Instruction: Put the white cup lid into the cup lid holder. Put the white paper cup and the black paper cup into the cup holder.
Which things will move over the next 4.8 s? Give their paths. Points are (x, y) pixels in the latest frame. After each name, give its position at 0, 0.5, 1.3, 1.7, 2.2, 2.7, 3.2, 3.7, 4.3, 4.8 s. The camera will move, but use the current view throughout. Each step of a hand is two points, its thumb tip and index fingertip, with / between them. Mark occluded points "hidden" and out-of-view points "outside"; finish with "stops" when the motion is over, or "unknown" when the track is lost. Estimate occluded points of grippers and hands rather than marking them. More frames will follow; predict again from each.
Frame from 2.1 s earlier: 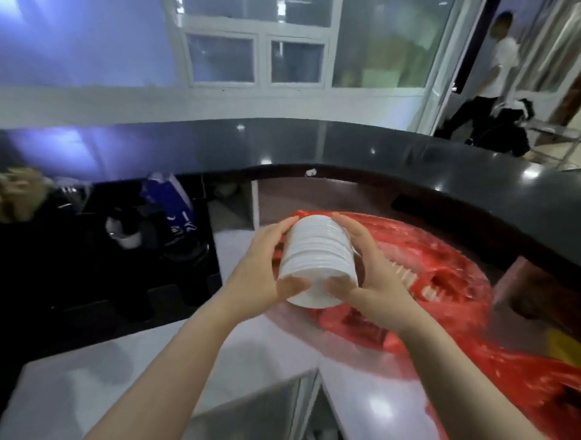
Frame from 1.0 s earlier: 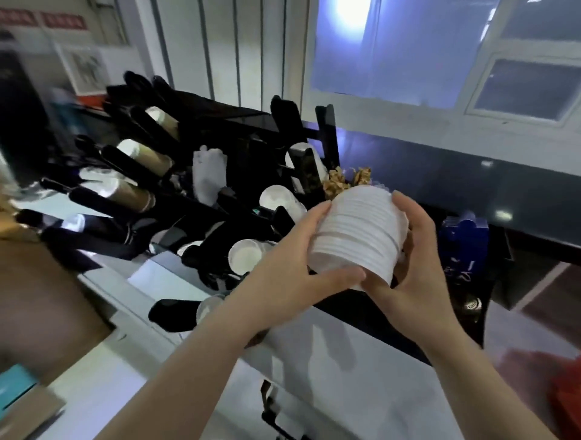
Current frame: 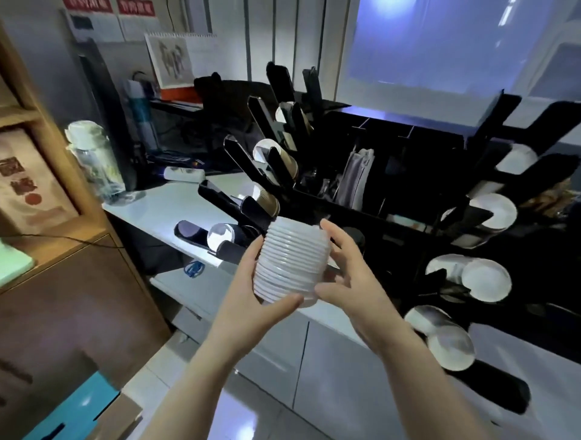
stack of white cup lids: (291, 261) (317, 221) (287, 198) (286, 196) (285, 205) (286, 214) (283, 223) (280, 218) (282, 226) hidden
left hand: (308, 298)/(277, 232) (319, 265)/(310, 209) (298, 285)/(280, 250) (287, 266)/(278, 231) (290, 265)/(279, 229) (283, 267)/(275, 233) (282, 268)/(283, 239) (282, 269)/(286, 237) (336, 316)/(360, 276) outside
right hand: (307, 290)/(319, 222) (329, 221)/(343, 212) (282, 209)/(316, 196) (279, 203)/(317, 197) (280, 210)/(319, 206) (288, 215)/(324, 210) (292, 239)/(298, 227) (291, 238)/(300, 220) (353, 310)/(368, 286) unknown

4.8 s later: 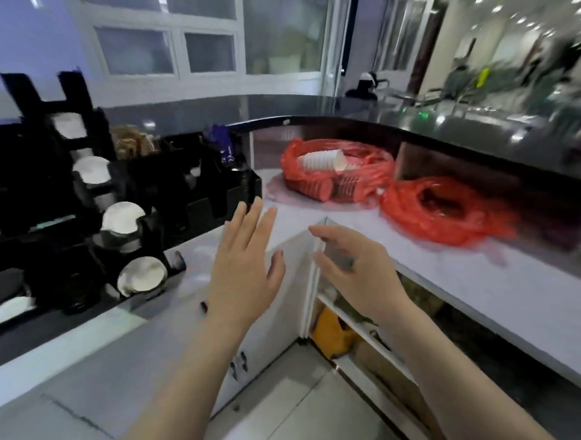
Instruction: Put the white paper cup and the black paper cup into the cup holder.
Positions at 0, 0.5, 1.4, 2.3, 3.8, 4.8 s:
stack of white paper cups: (322, 161) (322, 161) (322, 161) (336, 148) (309, 142) (294, 147)
stack of black paper cups: hidden hidden (347, 150) (347, 150) (347, 150) (340, 166)
left hand: (278, 250)/(270, 209) (378, 211)/(379, 183) (307, 164)/(305, 151) (307, 160)/(306, 148) (315, 139)/(309, 144) (302, 145)/(292, 147)
right hand: (312, 253)/(306, 226) (437, 219)/(433, 205) (354, 164)/(355, 152) (345, 157)/(343, 141) (355, 157)/(353, 152) (342, 187)/(340, 171)

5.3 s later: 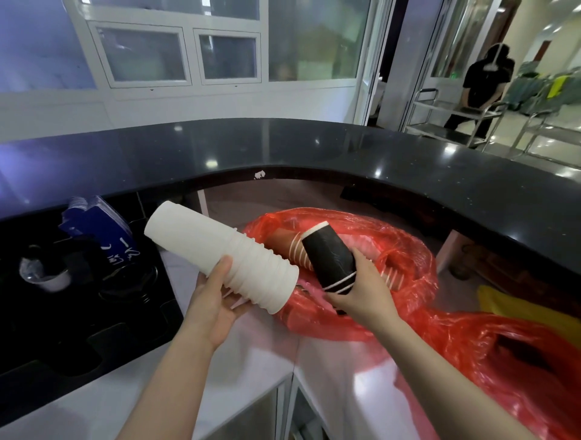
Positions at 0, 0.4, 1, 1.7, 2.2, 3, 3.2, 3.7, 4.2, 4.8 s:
stack of white paper cups: (222, 257) (217, 265) (70, 346) hidden hidden outside outside outside stops
stack of black paper cups: (330, 259) (315, 263) (256, 308) hidden hidden outside outside hidden hidden hidden
left hand: (230, 260)/(228, 249) (224, 274)/(223, 260) (80, 378)/(89, 337) unknown
right hand: (320, 294)/(343, 249) (306, 299)/(325, 246) (240, 363)/(257, 273) unknown

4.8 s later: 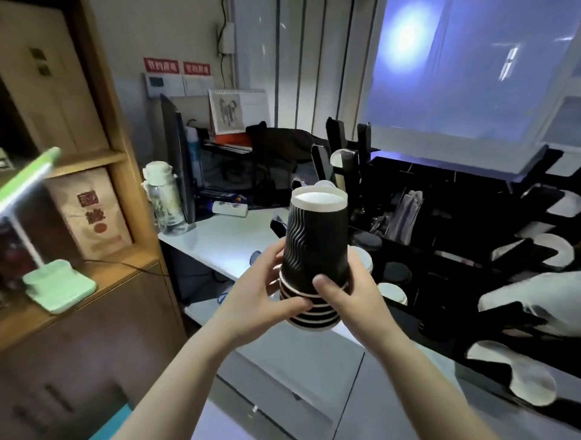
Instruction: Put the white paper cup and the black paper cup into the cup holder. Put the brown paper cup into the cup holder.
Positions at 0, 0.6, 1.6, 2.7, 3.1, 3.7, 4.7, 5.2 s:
stack of black paper cups: (315, 258) (285, 223) (289, 259) (284, 261) stops
left hand: (306, 303)/(298, 241) (267, 249)/(269, 203) (264, 269)/(271, 236) (275, 269)/(295, 244) (390, 339)/(427, 311) outside outside outside
right hand: (310, 274)/(315, 241) (267, 238)/(284, 203) (272, 268)/(284, 235) (302, 275)/(305, 254) (439, 345)/(435, 320) unknown

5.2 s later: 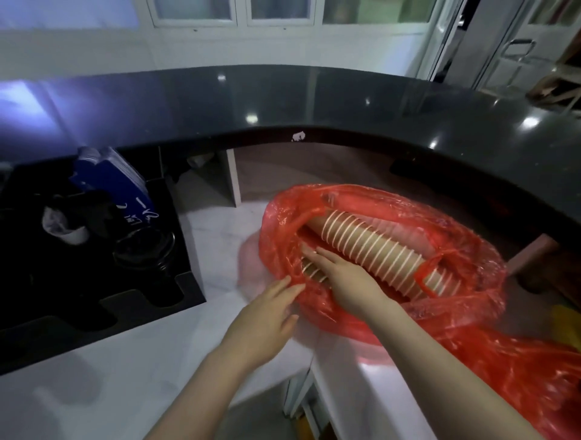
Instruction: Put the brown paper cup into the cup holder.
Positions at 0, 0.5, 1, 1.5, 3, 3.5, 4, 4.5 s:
short stack of brown ribbed paper cups: (316, 272) (342, 242) (292, 252) (246, 267) hidden hidden hidden hidden
left hand: (297, 309)/(308, 275) (299, 260)/(302, 257) (293, 256)/(286, 238) (269, 279)/(235, 248) unknown
right hand: (325, 278)/(304, 247) (357, 265)/(356, 218) (344, 282)/(329, 243) (283, 267)/(276, 238) unknown

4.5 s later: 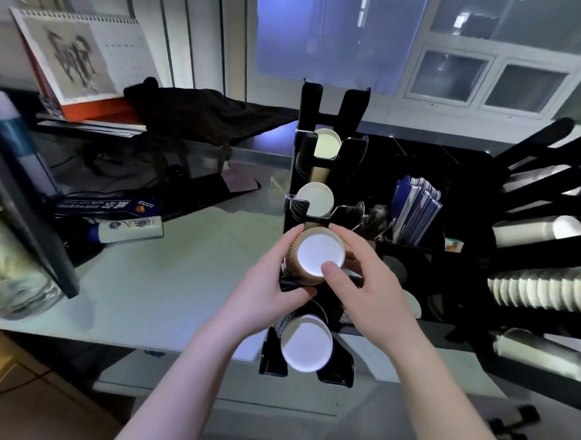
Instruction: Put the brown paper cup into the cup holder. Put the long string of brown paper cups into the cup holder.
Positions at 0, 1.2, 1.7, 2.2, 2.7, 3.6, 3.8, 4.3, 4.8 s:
short stack of brown ribbed paper cups: (315, 255) (381, 280) hidden hidden hidden hidden hidden hidden hidden
left hand: (313, 287)/(309, 225) (555, 326)/outside outside outside outside outside outside outside outside
right hand: (320, 266)/(328, 225) outside outside outside outside outside outside outside outside

